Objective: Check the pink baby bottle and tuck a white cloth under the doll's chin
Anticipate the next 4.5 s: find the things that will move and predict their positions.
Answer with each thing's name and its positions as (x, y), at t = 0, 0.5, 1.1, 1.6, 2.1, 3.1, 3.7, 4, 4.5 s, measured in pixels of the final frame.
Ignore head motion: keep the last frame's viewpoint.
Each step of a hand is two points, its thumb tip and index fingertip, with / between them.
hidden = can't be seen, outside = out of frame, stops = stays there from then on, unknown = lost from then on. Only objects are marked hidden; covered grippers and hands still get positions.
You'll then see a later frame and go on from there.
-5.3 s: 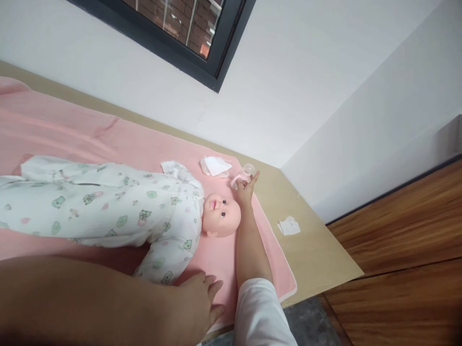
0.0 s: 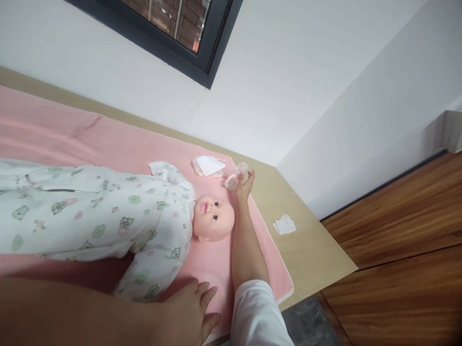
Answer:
pink baby bottle: (235, 178) (235, 178) (238, 151) (195, 160) (192, 162) (187, 168) (184, 163) (176, 151) (151, 126)
clear bottle cap: (243, 170) (242, 170) (255, 138) (213, 145) (214, 158) (209, 164) (214, 157) (239, 149) (234, 182)
left hand: (207, 329)/(219, 315) (199, 335)/(219, 319) (207, 187)/(195, 191) (193, 175)/(206, 142) (189, 179)/(205, 150) (179, 182)/(198, 165) (175, 176)/(195, 163) (174, 167)/(182, 152) (158, 144)/(151, 127)
right hand: (244, 173)/(253, 170) (236, 170)/(243, 169) (242, 147)/(248, 136) (195, 161)/(206, 137) (201, 165)/(207, 138) (198, 175)/(199, 145) (206, 165)/(209, 139) (237, 151)/(242, 135) (234, 184)/(237, 175)

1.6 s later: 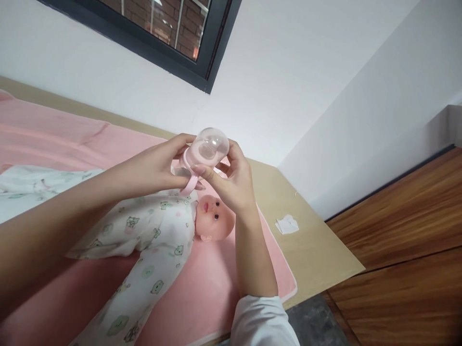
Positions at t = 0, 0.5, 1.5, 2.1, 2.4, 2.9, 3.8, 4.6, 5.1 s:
pink baby bottle: (195, 161) (192, 164) (188, 169) (185, 164) (177, 153) (153, 131) (119, 145) (118, 149) hidden
clear bottle cap: (212, 146) (212, 158) (208, 164) (212, 158) (238, 150) (235, 183) hidden hidden hidden
left hand: (193, 175)/(205, 144) (190, 179)/(205, 152) (180, 182)/(198, 166) (177, 177)/(195, 164) (176, 168)/(183, 154) (161, 147)/(154, 132) (132, 156)/(116, 137) (118, 159)/(117, 142) unknown
right hand: (194, 161)/(204, 139) (199, 165)/(205, 140) (197, 175)/(199, 147) (205, 165)/(208, 141) (235, 152)/(240, 137) (236, 185)/(238, 176) (233, 180)/(239, 177) stops

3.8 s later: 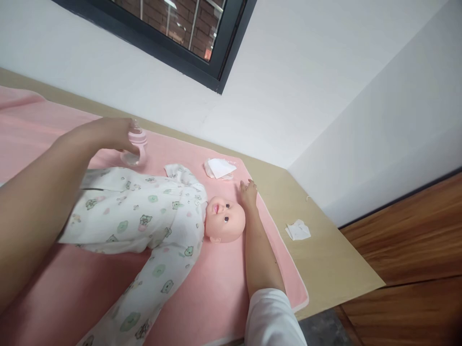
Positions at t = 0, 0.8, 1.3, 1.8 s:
left hand: (146, 155)/(132, 136) (133, 158)/(133, 142) unknown

